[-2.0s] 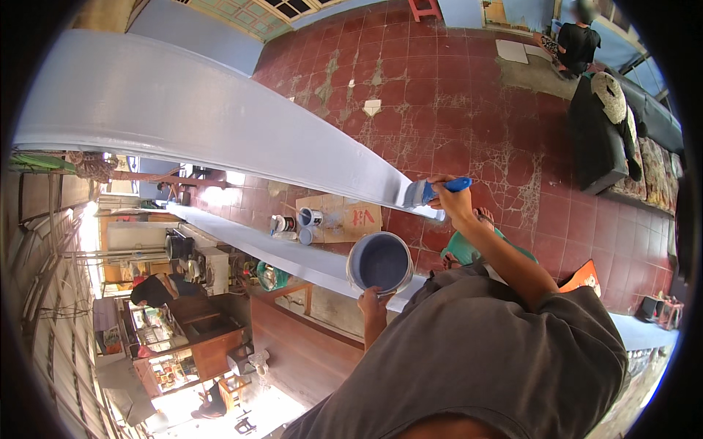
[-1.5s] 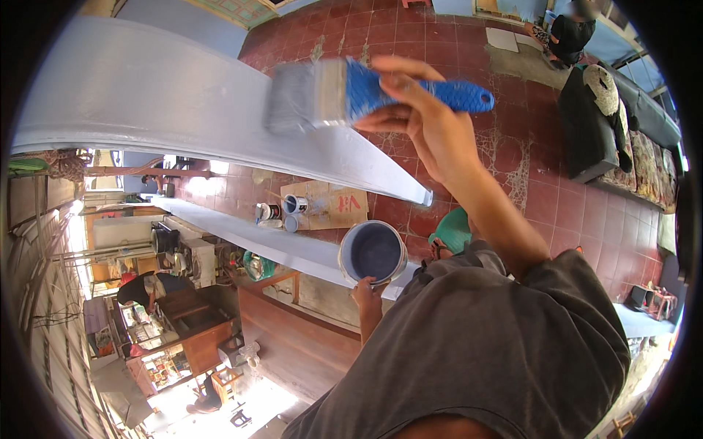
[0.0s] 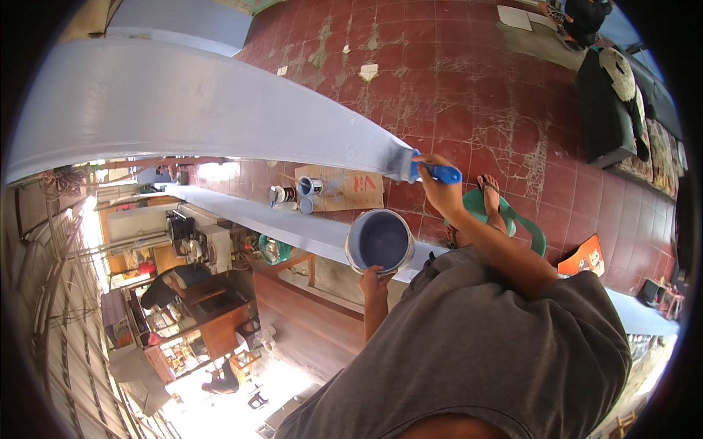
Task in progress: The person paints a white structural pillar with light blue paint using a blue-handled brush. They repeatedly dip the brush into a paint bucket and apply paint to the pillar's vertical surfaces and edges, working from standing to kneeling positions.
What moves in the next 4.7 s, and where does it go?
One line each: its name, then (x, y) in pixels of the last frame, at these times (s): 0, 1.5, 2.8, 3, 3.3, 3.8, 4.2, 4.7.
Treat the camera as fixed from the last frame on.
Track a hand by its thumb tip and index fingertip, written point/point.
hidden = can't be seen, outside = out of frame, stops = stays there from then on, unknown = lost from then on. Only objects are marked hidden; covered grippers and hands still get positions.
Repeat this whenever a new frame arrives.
blue-handled paintbrush: (422, 169) (420, 135) (390, 233) (395, 239) (379, 233) (365, 241) (370, 240) (429, 202)
small paint bucket with colorful label: (380, 243) (383, 228) (388, 233) (383, 238) (371, 239) (378, 242) (381, 242) (372, 244)
left hand: (378, 268)/(377, 265) (395, 247)/(388, 247) (386, 257)/(379, 252) (380, 263)/(372, 259) (368, 268)/(350, 261) (377, 275)/(362, 258) (380, 276)/(365, 258) (372, 272)/(364, 264)
right hand: (423, 165)/(418, 159) (420, 127)/(414, 121) (389, 229)/(384, 230) (393, 231)/(388, 231) (381, 236)/(374, 234) (363, 248)/(359, 247) (366, 246)/(361, 244) (439, 191)/(431, 186)

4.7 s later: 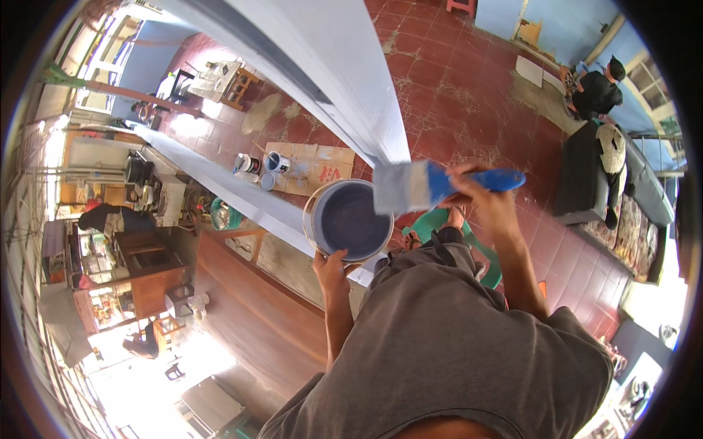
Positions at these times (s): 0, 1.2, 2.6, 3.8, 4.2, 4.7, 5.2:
blue-handled paintbrush: (442, 183) (441, 80) (434, 130) (429, 148) (439, 120) (429, 153) (446, 106)
small paint bucket with colorful label: (350, 221) (351, 227) (348, 229) (351, 228) (348, 231) (343, 241) (347, 240)
left hand: (343, 249)/(335, 239) (341, 253)/(334, 242) (339, 256)/(332, 246) (340, 253)/(334, 245) (337, 258)/(335, 252) (332, 268)/(328, 262) (339, 266)/(339, 263)
right hand: (455, 175)/(446, 170) (470, 81)/(458, 73) (440, 128)/(438, 121) (428, 144)/(428, 138) (449, 119)/(443, 112) (428, 149)/(427, 142) (454, 101)/(446, 89)

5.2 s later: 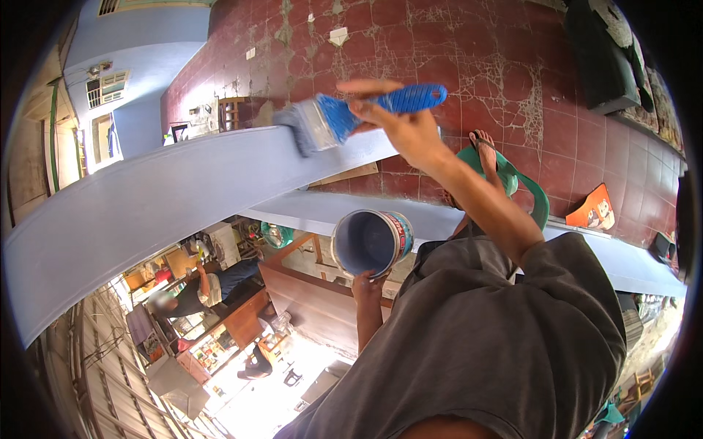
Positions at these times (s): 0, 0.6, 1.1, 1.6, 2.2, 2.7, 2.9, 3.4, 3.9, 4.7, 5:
blue-handled paintbrush: (351, 114) (408, 116) (313, 116) (388, 169) (307, 228) (378, 183) (401, 183) (218, 340) (375, 150) hidden hidden
small paint bucket with colorful label: (370, 244) (371, 245) (376, 241) (372, 243) (360, 249) (374, 243) (373, 244) (376, 273) (378, 240) (375, 233) (373, 226)
left hand: (371, 273)/(372, 268) (371, 272)/(374, 267) (380, 266)/(383, 259) (371, 268)/(378, 263) (383, 263)/(381, 261) (388, 266)/(384, 265) (394, 269)/(385, 267) (389, 263)/(388, 259) (402, 261)/(394, 261) (396, 248)/(389, 249) (394, 247)/(383, 248)
right hand: (356, 103)/(342, 89) (402, 114)/(399, 107) (320, 101)/(305, 86) (387, 167)/(383, 159) (302, 223)/(284, 194) (382, 187)/(377, 180) (395, 179)/(392, 171) (210, 333)/(185, 322) (381, 141)/(378, 135) unknown

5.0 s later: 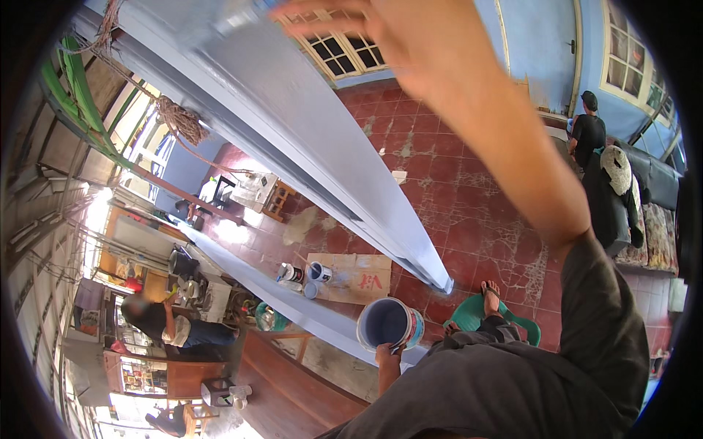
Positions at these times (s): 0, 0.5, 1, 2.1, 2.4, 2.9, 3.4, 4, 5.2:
blue-handled paintbrush: (250, 13) (445, 203) outside (533, 357) (524, 356) (535, 354) (560, 320) (584, 278) (581, 147)
small paint bucket with colorful label: (389, 326) (391, 327) (407, 311) (475, 241) (485, 211) (487, 218) (466, 215) (464, 193) (478, 203)
green plastic chair: (487, 315) (487, 315) (487, 315) (487, 315) (487, 315) (526, 327) (545, 288) (560, 246) (575, 172)
left hand: (401, 349)/(390, 348) (406, 345)/(393, 344) (415, 339)/(403, 332) (465, 253)/(464, 255) (476, 220)/(474, 226) (480, 225)/(481, 225) (462, 224)/(460, 224) (463, 200)/(464, 202) (485, 210)/(481, 215)
right hand: outside (464, 188)/(459, 182) outside (531, 353)/(536, 361) (519, 358)/(523, 363) (524, 355)/(528, 357) (535, 352)/(541, 353) (578, 279)/(576, 277) (589, 149)/(586, 147)

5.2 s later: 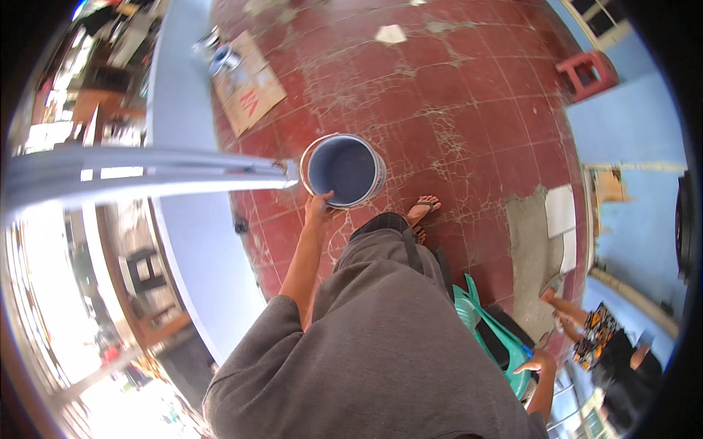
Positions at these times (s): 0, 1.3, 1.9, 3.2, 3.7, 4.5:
blue-handled paintbrush: (527, 351) (190, 268) (195, 260) (106, 241) (143, 224) (172, 223)
small paint bucket with colorful label: (345, 170) (199, 259) (193, 265) (166, 218) (172, 212) (169, 200)
green plastic chair: (489, 335) (267, 356) stops
left hand: (331, 192)/(326, 187) (195, 278)/(190, 261) (188, 283)/(183, 264) (160, 235)/(157, 220) (165, 229)/(165, 214) (160, 216)/(161, 200)
right hand: (519, 375)/(530, 357) (188, 269)/(188, 260) (192, 260)/(191, 252) (107, 253)/(110, 238) (143, 230)/(147, 220) (171, 225)/(176, 219)

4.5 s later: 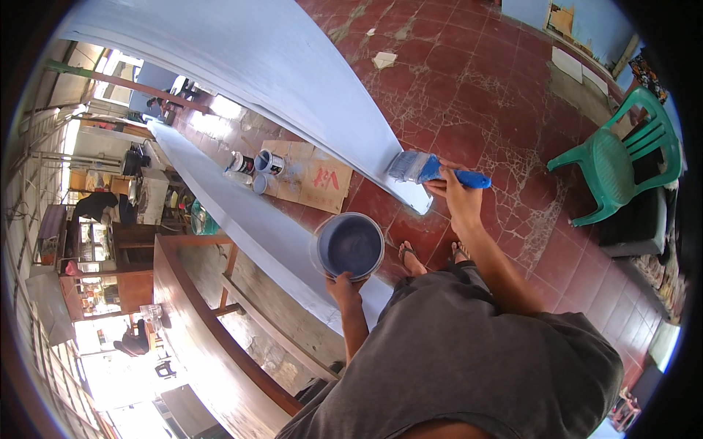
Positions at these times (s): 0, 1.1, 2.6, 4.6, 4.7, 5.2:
blue-handled paintbrush: (435, 171) (387, 78) (428, 192) (427, 174) stops
small paint bucket with colorful label: (349, 247) (356, 233) (329, 235) (355, 252) (357, 254) (391, 259)
left hand: (349, 274)/(332, 262) (353, 257)/(342, 246) (334, 260)/(323, 259) (351, 277)/(342, 268) (356, 277)/(344, 267) (393, 285)/(382, 277)
right hand: (441, 166)/(437, 162) (394, 62)/(381, 48) (430, 192)/(432, 189) (431, 173)/(432, 172) (427, 164)/(425, 164) (431, 175)/(429, 172)

